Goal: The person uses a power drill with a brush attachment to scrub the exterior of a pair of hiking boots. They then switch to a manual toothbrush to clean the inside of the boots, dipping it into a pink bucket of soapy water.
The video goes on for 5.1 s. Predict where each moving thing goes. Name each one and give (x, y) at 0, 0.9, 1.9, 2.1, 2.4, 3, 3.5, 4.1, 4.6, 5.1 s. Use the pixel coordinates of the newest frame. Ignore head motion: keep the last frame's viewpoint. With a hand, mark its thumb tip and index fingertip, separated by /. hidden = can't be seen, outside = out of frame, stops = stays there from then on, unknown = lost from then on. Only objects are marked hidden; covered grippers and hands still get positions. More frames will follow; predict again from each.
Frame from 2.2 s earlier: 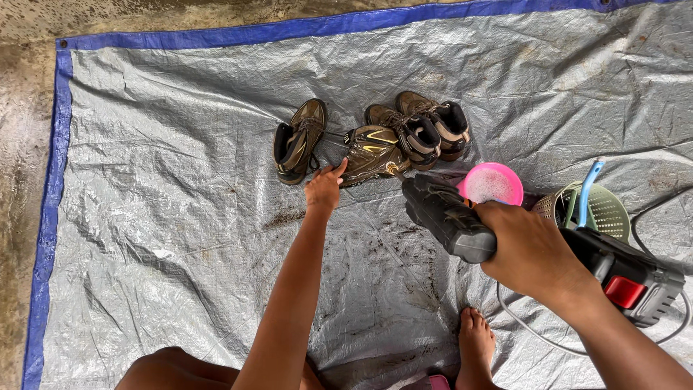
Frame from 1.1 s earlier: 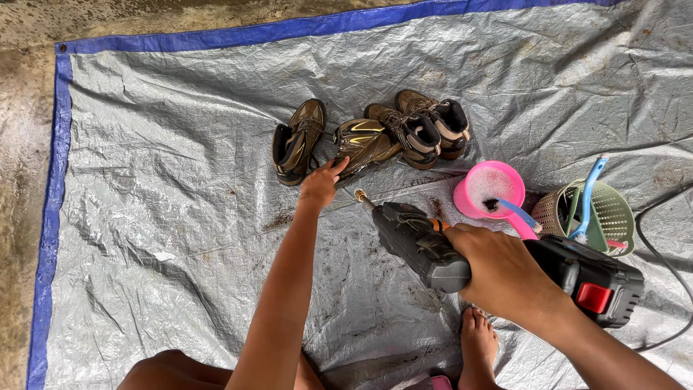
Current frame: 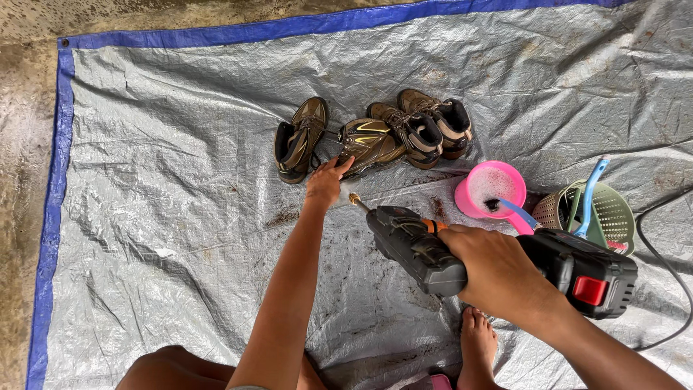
black cordless spray gun (drill-style tool): (424, 253) (442, 232) (455, 231) (449, 236) (459, 231) (455, 238) (457, 242) (478, 240) (473, 240) (471, 237)
right hand: (471, 283)/(447, 257) (488, 263)/(465, 240) (495, 262)/(479, 239) (487, 265)/(470, 243) (498, 262)/(478, 234) (496, 268)/(479, 243) (502, 276)/(484, 249) (526, 277)/(504, 247) (516, 276)/(502, 255) (516, 272)/(498, 245)

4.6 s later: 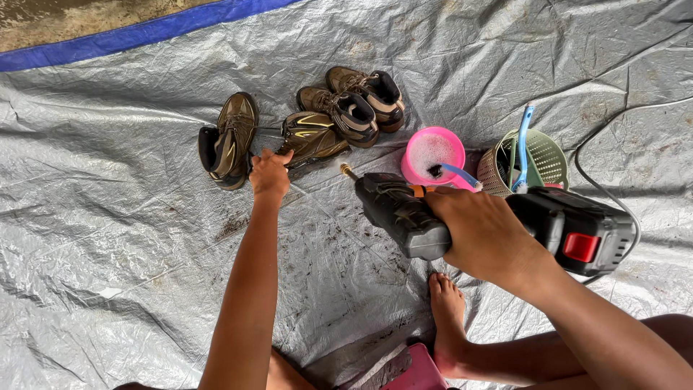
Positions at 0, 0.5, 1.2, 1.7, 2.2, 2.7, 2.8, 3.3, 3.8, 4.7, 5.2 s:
left hand: (284, 170)/(293, 156) (282, 169)/(293, 156) (289, 170)/(297, 157) (295, 173)/(300, 157) (294, 175)/(299, 157) (293, 173)/(298, 157) (293, 173)/(297, 156) (297, 173)/(298, 156) stops
right hand: (456, 244)/(440, 226) (456, 239)/(436, 216) (463, 238)/(440, 216) (460, 241)/(436, 220) (458, 241)/(435, 218) (457, 240)/(435, 218) (457, 245)/(432, 222) (459, 239)/(433, 216) (457, 240)/(433, 219) (456, 243)/(434, 219) (451, 247)/(425, 223)

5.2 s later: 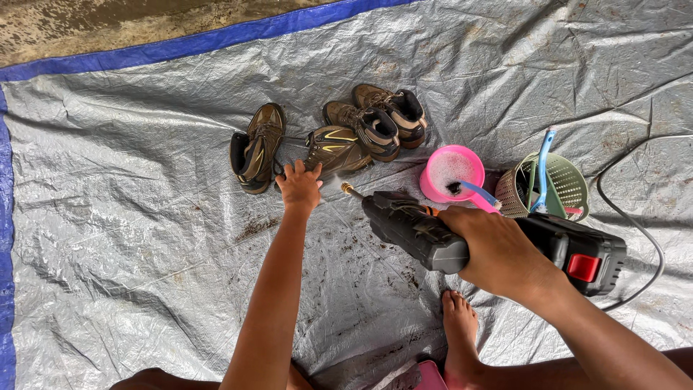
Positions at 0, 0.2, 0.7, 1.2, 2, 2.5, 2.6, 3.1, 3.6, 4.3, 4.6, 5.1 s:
black cordless spray gun (drill-style tool): (423, 233) (434, 224) (417, 235) (408, 243) (431, 228) (441, 225) (442, 223) (434, 230) (405, 244) (428, 273) (443, 268) (449, 262)
right hand: (469, 261)/(444, 236) (480, 254)/(458, 231) (465, 263)/(442, 239) (455, 272)/(431, 245) (476, 258)/(455, 232) (486, 256)/(465, 231) (487, 256)/(467, 230) (475, 261)/(455, 234) (443, 276)/(418, 244) (472, 297)/(446, 273) (465, 285)/(457, 262) (470, 265)/(464, 259)

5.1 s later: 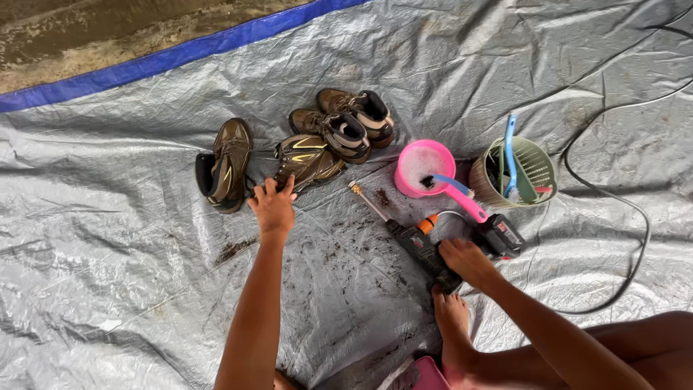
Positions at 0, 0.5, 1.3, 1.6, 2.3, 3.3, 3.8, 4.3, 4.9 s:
black cordless spray gun (drill-style tool): (430, 257) (440, 253) (439, 251) (439, 251) (439, 251) (436, 245) (442, 258) (433, 241) (400, 241)
brown hiking boot with yellow stripes: (305, 164) (306, 182) (306, 232) (302, 220) (303, 218) (298, 218) stops
left hand: (292, 197)/(292, 180) (297, 217)/(290, 200) (311, 230)/(295, 232) (298, 225)/(295, 225) (308, 224)/(306, 215) (414, 256)/(425, 216) (417, 254)/(424, 225) (408, 220)/(408, 197) (304, 197)/(289, 199)
right hand: (452, 256)/(445, 251) (406, 231)/(419, 221) (324, 242)/(329, 230) (337, 218)/(326, 214) (336, 225)/(337, 220) (425, 266)/(439, 233) (477, 290)/(454, 252) (445, 261)/(438, 241) (425, 266)/(410, 238)

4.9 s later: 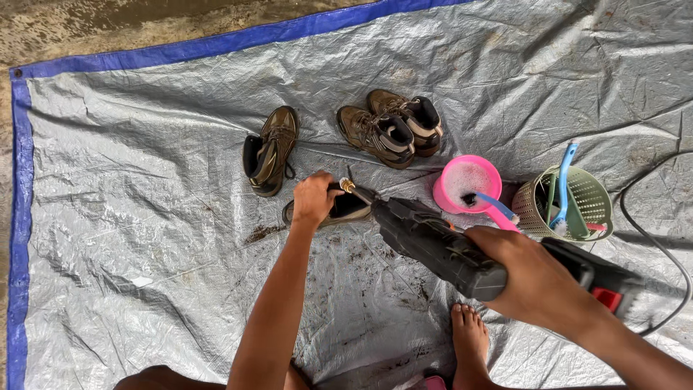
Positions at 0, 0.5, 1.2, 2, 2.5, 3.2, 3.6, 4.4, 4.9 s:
black cordless spray gun (drill-style tool): (449, 251) (412, 259) (408, 261) stops
brown hiking boot with yellow stripes: (331, 208) (349, 189) (348, 188) (348, 188) (344, 191) (331, 191) stops
left hand: (346, 191)/(331, 189) (343, 193)/(343, 187) (342, 203)/(344, 199) (343, 203)/(345, 201) (340, 210)/(341, 208) (340, 206)/(343, 203) (343, 212)/(343, 210) (336, 208)/(334, 202) (341, 213)/(340, 206)
right hand: (470, 281)/(458, 250) (442, 284)/(431, 260) (442, 279)/(426, 252) (439, 276)/(428, 258) (427, 269)/(417, 254) (435, 271)/(424, 260) (435, 266)/(420, 252) (436, 275)/(422, 257) (435, 272)/(423, 255)

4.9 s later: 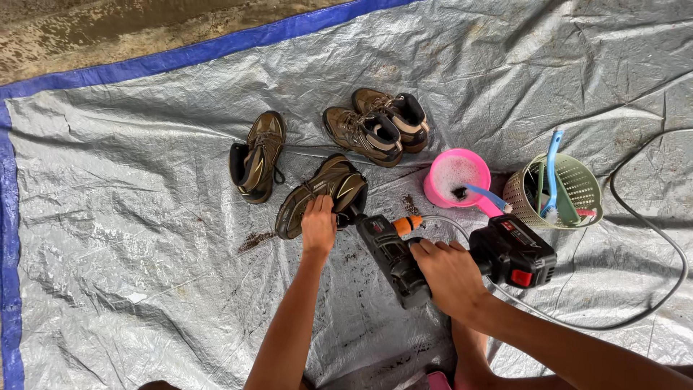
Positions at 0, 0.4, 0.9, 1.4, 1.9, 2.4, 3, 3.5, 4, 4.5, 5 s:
black cordless spray gun (drill-style tool): (397, 262) (404, 263) (399, 261) (399, 262) (402, 269) (408, 261) (398, 247) (391, 252) (417, 246) (400, 257) (395, 268)
left hand: (332, 216)/(331, 210) (328, 211)/(327, 206) (331, 214)/(328, 207) (334, 217)/(332, 208) (336, 218)/(333, 210) (333, 215)/(329, 205) (336, 214)/(332, 204) (332, 208)/(329, 201) (330, 207)/(330, 204) (333, 210)/(332, 204) (327, 203)/(325, 197)
right hand: (429, 270)/(416, 254) (436, 280)/(428, 264) (438, 265)/(418, 255) (437, 266)/(417, 252) (439, 278)/(423, 263) (438, 261)/(430, 259) (424, 251)/(417, 248) (423, 256)/(410, 249) (439, 238)/(437, 241) (433, 262)/(422, 256) (437, 276)/(415, 262)

